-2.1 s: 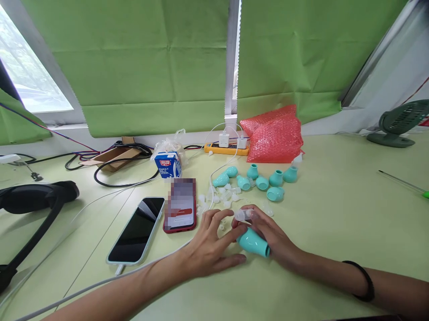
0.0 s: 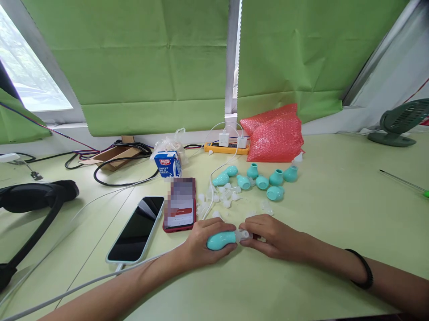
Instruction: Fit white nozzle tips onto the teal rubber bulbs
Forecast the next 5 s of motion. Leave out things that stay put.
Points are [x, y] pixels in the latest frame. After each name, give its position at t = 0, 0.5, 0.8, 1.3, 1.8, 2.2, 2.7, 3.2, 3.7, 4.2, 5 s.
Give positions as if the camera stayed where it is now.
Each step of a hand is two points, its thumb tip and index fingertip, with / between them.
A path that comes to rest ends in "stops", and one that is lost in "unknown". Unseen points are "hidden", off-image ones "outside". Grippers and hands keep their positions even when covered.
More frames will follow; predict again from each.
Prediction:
teal rubber bulb: [221, 240] [222, 246] [225, 252] [227, 257] [229, 262] [223, 242] [223, 241] [222, 239] [215, 229] [217, 233] [220, 240]
clear plastic connector: [243, 235] [244, 239] [244, 243] [246, 247] [250, 255] [244, 232] [243, 232] [242, 231] [235, 219] [237, 226] [239, 233]
white nozzle tip: hidden hidden hidden hidden hidden hidden hidden [240, 203] [248, 213] [248, 222] [247, 232]
left hand: [235, 245]/[235, 231] [235, 251]/[238, 235] [238, 258]/[242, 240] [239, 261]/[242, 243] [241, 266]/[243, 248] [235, 244]/[237, 230] [235, 243]/[236, 229] [235, 241]/[237, 228] [230, 230]/[228, 220] [232, 237]/[230, 224] [236, 244]/[235, 230]
right hand: [243, 241]/[246, 242] [245, 253]/[257, 253] [246, 254]/[257, 256] [246, 253]/[256, 260] [248, 251]/[258, 262] [243, 220]/[246, 231] [243, 220]/[237, 200] [243, 210]/[235, 200] [247, 216]/[242, 211] [247, 236]/[239, 221] [247, 242]/[248, 235]

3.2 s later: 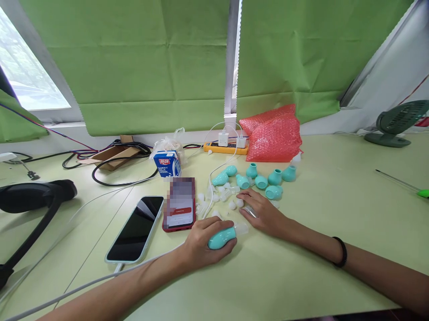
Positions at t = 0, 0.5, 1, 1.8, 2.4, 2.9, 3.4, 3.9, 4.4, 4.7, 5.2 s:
teal rubber bulb: [222, 238] [215, 228] [216, 232] [219, 240] [218, 229] [215, 225] [265, 179] [265, 160] [261, 166] stops
clear plastic connector: [241, 230] [235, 218] [237, 225] [238, 233] [237, 222] [235, 221] [277, 167] [268, 152] [263, 159] stops
white nozzle tip: [239, 202] [248, 212] [248, 222] [246, 231] [248, 219] [245, 217] [282, 159] [270, 148] [265, 153] stops
left hand: [234, 240]/[236, 227] [229, 229]/[227, 219] [231, 236]/[230, 223] [235, 243]/[234, 229] [234, 238]/[229, 219] [230, 231]/[223, 229] [229, 233]/[232, 221] [230, 241]/[235, 240] [231, 243]/[234, 244] [231, 246]/[236, 244] [232, 245]/[239, 243]
right hand: [242, 209]/[234, 199] [246, 216]/[242, 211] [246, 235]/[239, 220] [246, 241]/[247, 234] [244, 226]/[241, 219] [247, 219]/[243, 221] [280, 151]/[283, 164] [267, 142]/[271, 145] [268, 143]/[269, 142] [252, 187]/[247, 182] [235, 218]/[226, 212]

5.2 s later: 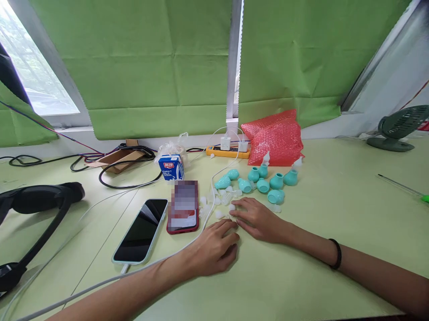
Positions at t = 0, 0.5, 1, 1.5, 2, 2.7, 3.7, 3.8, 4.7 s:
clear plastic connector: hidden hidden hidden hidden [261, 215] [255, 229] [241, 231] stops
left hand: [236, 247]/[242, 246] [232, 243]/[239, 235] [229, 237]/[237, 238] [228, 233]/[236, 233] [227, 231]/[235, 230] [229, 232]/[236, 236] [230, 227]/[231, 230] [231, 229]/[232, 232] [234, 233]/[236, 226]
right hand: [238, 221]/[229, 215] [244, 205]/[236, 193] [244, 203]/[241, 194] [239, 221]/[236, 216] [258, 215]/[250, 209] [246, 212]/[239, 210] [236, 237]/[229, 228] [236, 239]/[230, 232] [234, 238]/[235, 231]

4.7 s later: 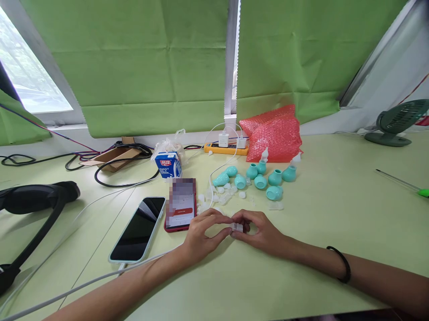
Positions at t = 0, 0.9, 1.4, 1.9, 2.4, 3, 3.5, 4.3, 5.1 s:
teal rubber bulb: [274, 193] [274, 193] [274, 193] [274, 193] [274, 193] [274, 193] [273, 191] [272, 190] [243, 208]
clear plastic connector: [237, 227] [237, 226] [239, 225] [236, 222] [235, 224] [232, 227] [228, 218] [223, 218] [220, 212]
left hand: [231, 230]/[234, 223] [228, 227]/[236, 224] [225, 232]/[237, 225] [230, 229]/[233, 213] [235, 231]/[234, 222] [236, 235]/[238, 227] [229, 226]/[228, 218] [224, 222]/[223, 219] [224, 218]/[223, 211]
right hand: [232, 235]/[232, 228] [233, 233]/[233, 223] [235, 230]/[233, 221] [236, 229]/[236, 218] [240, 229]/[236, 223] [239, 231]/[235, 229] [255, 210]/[247, 206] [271, 191]/[269, 190] [251, 217]/[242, 202]

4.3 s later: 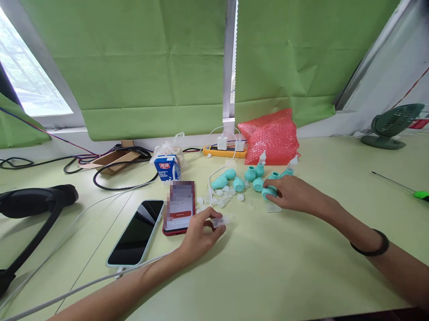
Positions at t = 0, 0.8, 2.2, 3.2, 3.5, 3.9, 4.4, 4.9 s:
teal rubber bulb: [269, 193] [242, 211] [245, 232] [247, 236] [248, 238] [244, 219] [218, 235] [213, 231]
clear plastic connector: [222, 221] [218, 216] [232, 234] [235, 239] [236, 241] [227, 212] [221, 219] [225, 222]
left hand: [223, 225]/[221, 223] [222, 221]/[221, 214] [227, 243]/[235, 238] [232, 253]/[236, 248] [234, 259]/[238, 252] [230, 232]/[224, 213] [222, 226]/[223, 221] [226, 228]/[224, 225]
right hand: [269, 194]/[267, 193] [249, 220]/[240, 205] [244, 236]/[239, 233] [247, 247]/[245, 243] [247, 253]/[244, 245] [238, 229]/[232, 210] [239, 238]/[231, 212] [243, 201]/[242, 197]

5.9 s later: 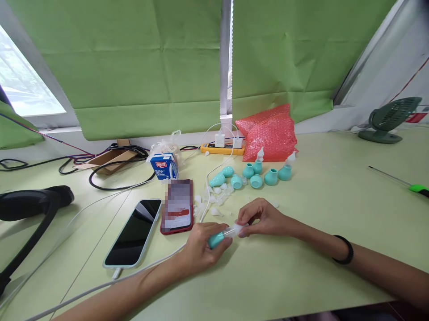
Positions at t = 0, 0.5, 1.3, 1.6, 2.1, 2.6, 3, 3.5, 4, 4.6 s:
teal rubber bulb: [216, 240] [214, 242] [237, 166] stops
clear plastic connector: [229, 233] [228, 234] [238, 157] stops
white nozzle tip: [238, 229] [238, 230] [239, 151] [237, 149] stops
left hand: [231, 239]/[232, 241] [231, 243]/[235, 232] [225, 240]/[235, 240] [226, 242]/[234, 238] [227, 249]/[237, 240] [228, 247]/[234, 243] [225, 243]/[233, 232] [227, 245]/[238, 227] [228, 244]/[238, 228] [231, 243]/[239, 223]
right hand: [241, 238]/[239, 234] [241, 236]/[238, 231] [237, 148]/[241, 152] [235, 147]/[238, 150] [234, 145]/[237, 140] [217, 208]/[210, 199] [235, 208]/[226, 200] [239, 210]/[228, 208] [234, 211]/[226, 206] [253, 220]/[238, 212]

